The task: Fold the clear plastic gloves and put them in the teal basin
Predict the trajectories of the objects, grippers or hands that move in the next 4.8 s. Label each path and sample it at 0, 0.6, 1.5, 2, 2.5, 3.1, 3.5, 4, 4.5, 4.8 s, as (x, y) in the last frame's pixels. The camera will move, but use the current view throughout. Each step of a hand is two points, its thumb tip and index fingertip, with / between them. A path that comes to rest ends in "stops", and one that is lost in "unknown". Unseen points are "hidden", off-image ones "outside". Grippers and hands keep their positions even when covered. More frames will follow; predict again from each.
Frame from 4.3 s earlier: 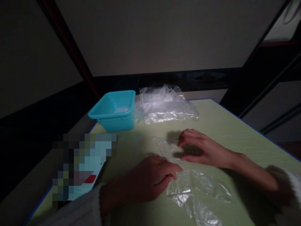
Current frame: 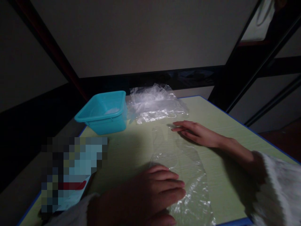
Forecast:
clear plastic glove: (181, 171) (181, 171) (178, 173) (178, 173) (178, 172) (174, 172) (171, 171) (171, 170) (170, 171) (169, 172)
left hand: outside/(189, 198) (180, 223)/(189, 197) (157, 165)/(162, 166) (157, 163)/(159, 171) (158, 161)/(161, 168) (143, 150)/(147, 144) (142, 142)/(137, 136) (146, 136)/(145, 139) (152, 152)/(148, 144) (149, 143)/(146, 146)
right hand: (181, 132)/(172, 125) (181, 133)/(171, 124) (185, 134)/(174, 131) (185, 140)/(172, 141) (185, 141)/(176, 145) (192, 143)/(186, 149) (196, 144)/(192, 148) (183, 146)/(187, 150) (182, 147)/(184, 151) (182, 147)/(184, 152)

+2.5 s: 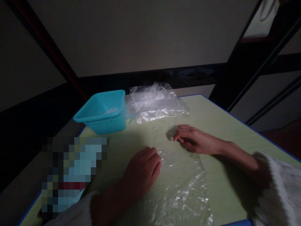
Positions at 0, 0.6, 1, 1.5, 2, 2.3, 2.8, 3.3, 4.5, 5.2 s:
clear plastic glove: (178, 173) (174, 173) (171, 172) (171, 171) (170, 172) (169, 173) (169, 171) (168, 170) (171, 171) (171, 172)
left hand: (157, 161)/(160, 169) (143, 150)/(146, 145) (142, 142)/(137, 136) (145, 137)/(144, 140) (152, 152)/(147, 145) (148, 144)/(146, 147) (151, 157)/(145, 142) (146, 148)/(147, 142) (151, 149)/(151, 136) (150, 158)/(158, 137)
right hand: (185, 141)/(176, 145) (192, 143)/(186, 149) (196, 145)/(192, 148) (183, 146)/(187, 151) (182, 147)/(184, 152) (182, 147)/(184, 152) (183, 147)/(183, 152) (172, 170)/(156, 151) (168, 159)/(156, 139) (170, 159)/(156, 144)

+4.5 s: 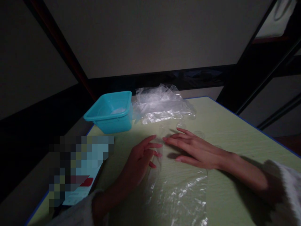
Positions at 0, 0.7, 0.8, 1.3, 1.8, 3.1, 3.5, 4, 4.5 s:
clear plastic glove: (177, 174) (178, 175) (178, 175) (178, 175) (177, 175) (179, 175) (180, 176) (180, 174) (185, 172)
left hand: (157, 150)/(156, 137) (156, 160)/(164, 138) (157, 161)/(163, 137) (162, 164)/(164, 140) (154, 156)/(158, 137) (155, 159)/(160, 140) (155, 159)/(160, 140) (157, 160)/(163, 146) (176, 201)/(195, 192)
right hand: (174, 162)/(162, 140) (176, 161)/(162, 145) (176, 161)/(163, 146) (177, 159)/(171, 151) (194, 139)/(194, 142) (224, 151)/(222, 152) (200, 153)/(206, 149) (193, 135)/(196, 134) (194, 131)/(193, 132)

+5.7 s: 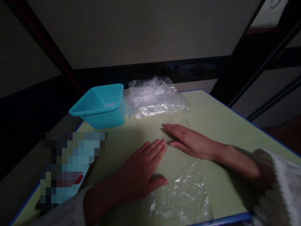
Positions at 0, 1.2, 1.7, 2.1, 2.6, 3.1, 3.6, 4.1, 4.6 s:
clear plastic glove: (176, 166) (176, 160) (176, 164) (174, 165) (174, 165) (174, 166) (173, 170) (170, 171) (169, 170)
left hand: (168, 183)/(168, 149) (181, 217)/(194, 189) (163, 166)/(169, 147) (152, 148)/(152, 133) (159, 153)/(159, 136) (156, 151)/(157, 134) (145, 143)/(147, 137) (150, 152)/(153, 145) (151, 152)/(155, 151)
right hand: (169, 145)/(162, 129) (176, 133)/(164, 128) (174, 133)/(162, 129) (177, 128)/(166, 120) (159, 126)/(152, 117) (170, 122)/(162, 111) (180, 182)/(183, 183) (201, 217)/(203, 215) (194, 197)/(196, 206)

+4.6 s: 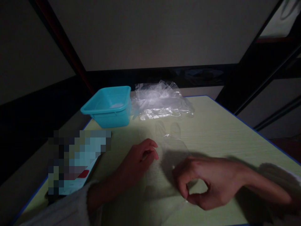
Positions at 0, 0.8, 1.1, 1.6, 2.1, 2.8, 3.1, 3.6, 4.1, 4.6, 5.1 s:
clear plastic glove: (170, 173) (172, 155) (173, 149) (170, 145) (169, 144) (167, 143) (167, 142) stops
left hand: (154, 153)/(158, 153) (152, 143)/(161, 165) (160, 157)/(161, 166) (157, 140)/(158, 153) (153, 138)/(154, 150) (153, 145)/(150, 154) (153, 144)/(151, 152) (152, 146)/(151, 146) (149, 144)/(142, 127) (150, 145)/(142, 127) (147, 149)/(141, 126)
right hand: (194, 201)/(196, 210) (184, 151)/(186, 151) (179, 135)/(180, 136) (189, 132)/(183, 143) (181, 140)/(185, 144) (178, 138)/(184, 142) (178, 138)/(183, 140) (179, 145)/(179, 132) (181, 140)/(180, 126) (181, 144)/(179, 126) (185, 153)/(177, 126)

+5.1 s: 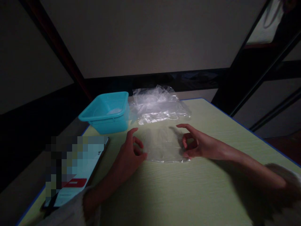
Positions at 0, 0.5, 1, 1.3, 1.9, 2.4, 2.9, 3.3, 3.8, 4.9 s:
clear plastic glove: (164, 145) (164, 147) (165, 148) (165, 148) (165, 145) (165, 144) (166, 142) (171, 151) (165, 166) (163, 164)
left hand: (146, 154)/(139, 131) (160, 167)/(162, 143) (166, 177)/(163, 146) (162, 170)/(161, 146) (158, 167)/(158, 145) (155, 163)/(156, 144) (147, 149)/(153, 147) (147, 148)/(147, 152) (146, 144)/(141, 150) (136, 140)/(135, 134)
right hand: (184, 157)/(175, 129) (168, 160)/(163, 137) (167, 164)/(165, 138) (174, 168)/(165, 144) (180, 159)/(176, 160) (180, 151)/(179, 155) (184, 139)/(181, 144) (193, 133)/(194, 138) (176, 145)/(181, 146) (180, 144)/(173, 145)

